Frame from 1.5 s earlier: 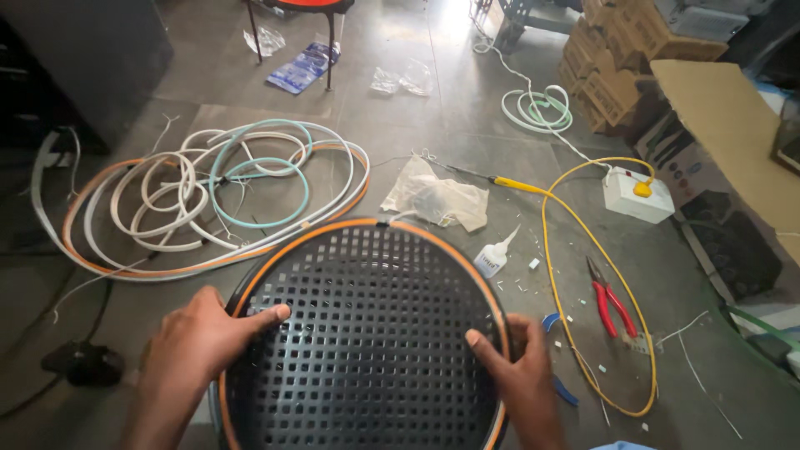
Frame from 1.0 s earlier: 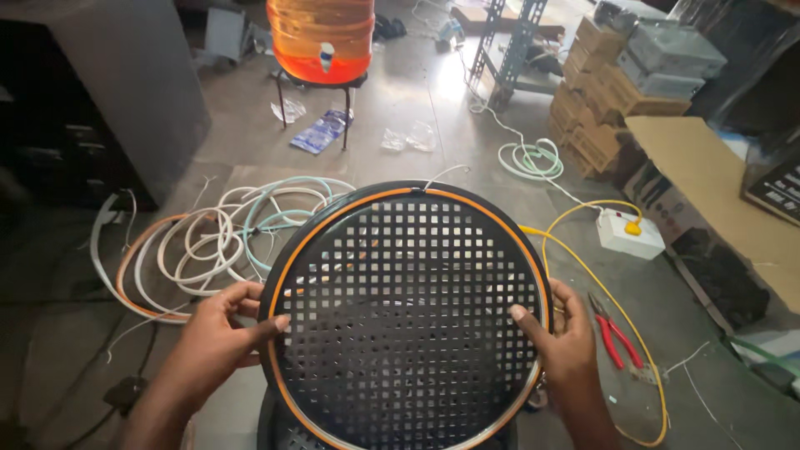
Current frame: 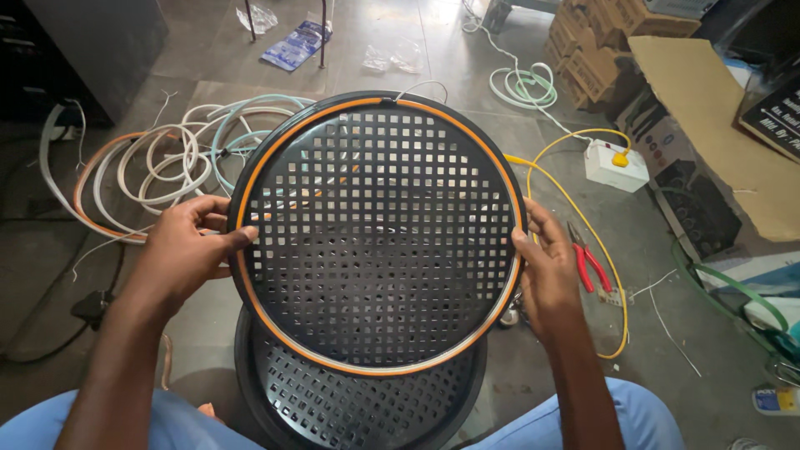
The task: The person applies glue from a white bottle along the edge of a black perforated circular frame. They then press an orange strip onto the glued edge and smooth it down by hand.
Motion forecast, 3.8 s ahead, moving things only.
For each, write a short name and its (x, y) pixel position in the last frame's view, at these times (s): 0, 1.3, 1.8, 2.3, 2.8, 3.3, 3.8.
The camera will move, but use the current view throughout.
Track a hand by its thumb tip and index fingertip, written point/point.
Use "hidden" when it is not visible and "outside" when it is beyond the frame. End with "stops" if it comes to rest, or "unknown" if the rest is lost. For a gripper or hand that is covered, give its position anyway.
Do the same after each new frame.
black perforated circular frame with orange strip: (379, 234) (388, 233) (380, 252) (360, 288) (353, 297) (358, 294) (362, 295)
left hand: (252, 231)/(250, 216) (255, 234)/(251, 220) (252, 245)/(252, 233) (253, 254)/(235, 264) (258, 252)/(230, 279) (272, 259)/(244, 273) (277, 264)/(248, 271)
right hand: (516, 234)/(518, 202) (520, 233)/(520, 191) (503, 238)/(508, 200) (467, 254)/(471, 230) (449, 266)/(450, 248) (452, 265)/(448, 256) (455, 260)/(449, 256)

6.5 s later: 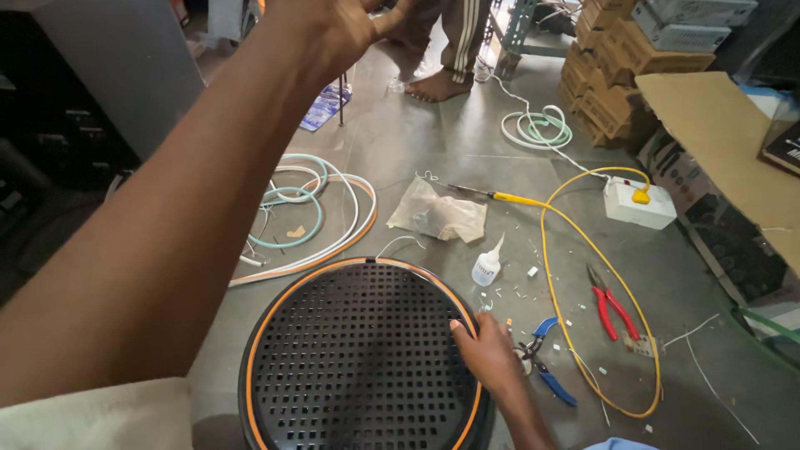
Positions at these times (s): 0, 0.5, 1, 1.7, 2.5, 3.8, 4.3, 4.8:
black perforated circular frame with orange strip: (362, 363) (359, 367) (357, 350) (357, 341) (355, 352) stops
right hand: (454, 321)/(475, 319) (448, 325)/(469, 321) (450, 319)/(455, 325) (449, 316)/(466, 313) stops

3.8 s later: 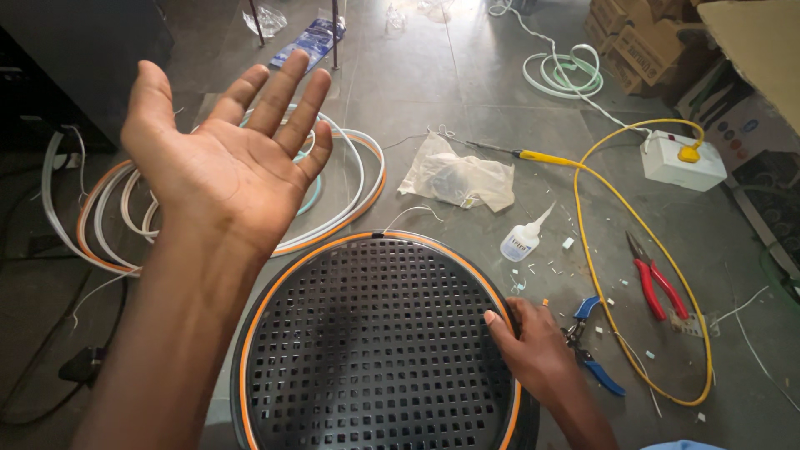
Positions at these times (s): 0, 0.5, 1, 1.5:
left hand: (143, 64)/(270, 63) (149, 61)/(276, 60) (174, 55)/(283, 63) (198, 38)/(294, 43)

